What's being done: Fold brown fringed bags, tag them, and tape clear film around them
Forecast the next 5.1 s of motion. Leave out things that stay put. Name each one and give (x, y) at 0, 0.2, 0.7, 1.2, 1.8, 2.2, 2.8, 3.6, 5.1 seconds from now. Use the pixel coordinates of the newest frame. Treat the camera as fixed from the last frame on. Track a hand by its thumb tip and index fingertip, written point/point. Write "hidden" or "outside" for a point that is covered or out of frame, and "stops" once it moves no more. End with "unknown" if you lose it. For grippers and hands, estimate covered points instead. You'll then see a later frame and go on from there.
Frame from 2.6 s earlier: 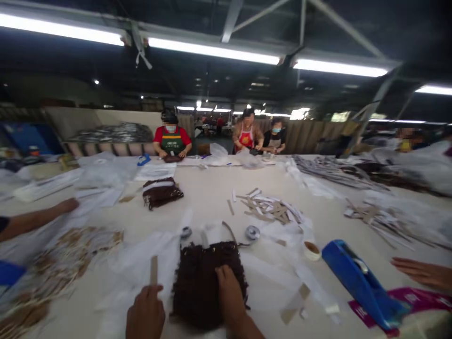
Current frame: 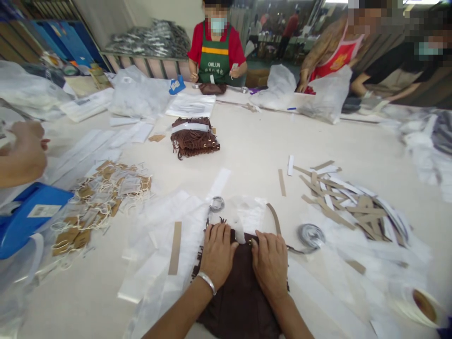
brown fringed bag: (240, 287) (239, 288) (240, 270) (240, 276) (241, 289) (241, 289) (243, 290) (245, 297) (249, 278)
left hand: (235, 243)/(232, 228) (235, 240)/(232, 238) (233, 239)/(230, 236) (235, 241)/(228, 236) (245, 255)/(244, 241) (247, 253)/(248, 244) (245, 253)/(254, 247) (243, 253)/(256, 242) (246, 250)/(256, 250)
right hand: (254, 243)/(255, 234) (253, 234)/(258, 241) (258, 230)/(261, 241) (260, 229)/(264, 240) (266, 242)/(263, 248) (271, 253)/(260, 257) (272, 249)/(266, 248) (285, 253)/(279, 244) (290, 269)/(281, 266)

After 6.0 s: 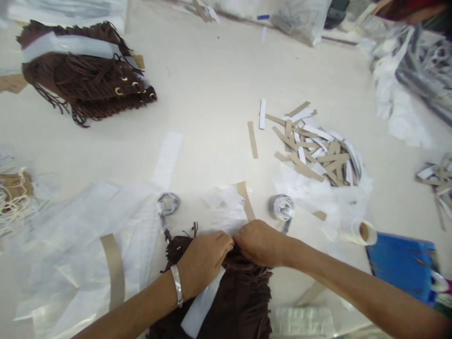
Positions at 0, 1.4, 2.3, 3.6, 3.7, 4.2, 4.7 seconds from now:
brown fringed bag: (218, 297) (224, 297) (223, 299) (226, 263) (222, 295) (221, 291) (219, 296)
left hand: (231, 247)/(231, 255) (230, 248)/(232, 251) (236, 259)/(231, 264) (217, 269)/(231, 261) (200, 283)/(217, 262) outside/(218, 322) outside/(214, 317)
right hand: (242, 249)/(243, 249) (283, 268)/(272, 271) (283, 272)/(275, 270) (257, 265)/(250, 247) (258, 272)/(247, 258) (255, 267)/(244, 255) outside/(239, 329)

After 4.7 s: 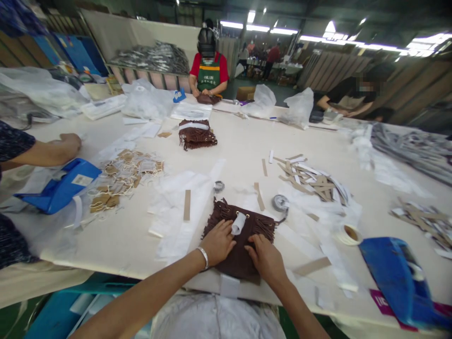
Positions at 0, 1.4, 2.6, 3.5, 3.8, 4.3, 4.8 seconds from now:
brown fringed bag: (239, 243) (241, 242) hidden (241, 212) stops
brown hang tag with string: hidden hidden hidden hidden hidden (135, 142) (156, 168)
left hand: (237, 243)/(237, 237) (237, 242)/(238, 226) (205, 220)/(205, 212) (151, 164)/(147, 166) (142, 166)/(143, 169) (131, 137)/(133, 128) (154, 163)/(155, 158)
right hand: (250, 246)/(251, 244) (249, 254)/(248, 236) (199, 196)/(197, 189) (197, 198)/(194, 194) (197, 198)/(194, 195) (198, 197)/(194, 195) (192, 193)/(185, 199)

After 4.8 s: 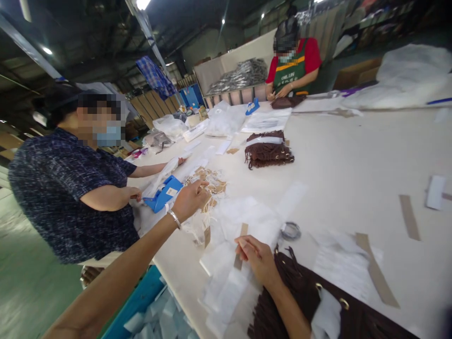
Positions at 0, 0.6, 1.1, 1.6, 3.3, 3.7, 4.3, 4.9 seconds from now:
brown hang tag with string: (209, 202) (259, 266) (260, 263) (261, 259) (237, 230) (251, 236) (252, 228) (243, 233)
brown hang tag with string: hidden (240, 228) (240, 228) (240, 228) hidden hidden (232, 256) (229, 254)
hang tag with white label: (200, 233) (196, 246) stops
left hand: (207, 197)/(210, 190) (244, 272)/(248, 245) unknown
right hand: (243, 244)/(236, 246) (257, 235)/(250, 238) (256, 237)/(250, 236) (251, 236)/(244, 247) (249, 241)/(247, 235) unknown

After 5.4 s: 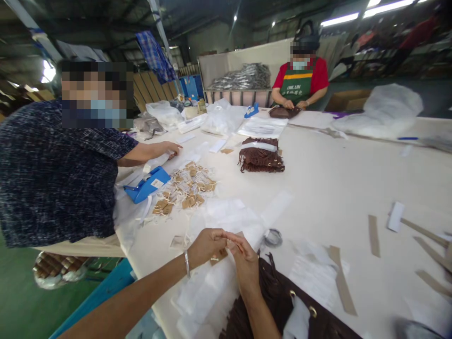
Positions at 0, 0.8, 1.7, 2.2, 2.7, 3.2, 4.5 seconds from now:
brown fringed bag: (290, 315) (290, 315) (290, 315) (290, 315) outside (280, 306) (285, 287)
brown hang tag with string: (223, 251) (223, 247) (228, 260) hidden hidden hidden hidden
brown hang tag with string: (215, 258) (207, 248) (216, 212) (220, 195) stops
left hand: (232, 244)/(232, 247) (206, 246)/(207, 245) (159, 187)/(164, 189) (228, 285)/(235, 281) outside/(257, 331) (256, 276)/(267, 265) (265, 264)/(259, 266)
right hand: (231, 244)/(227, 237) (242, 238)/(242, 237) (246, 238)/(247, 237) (227, 252)/(223, 251) unknown

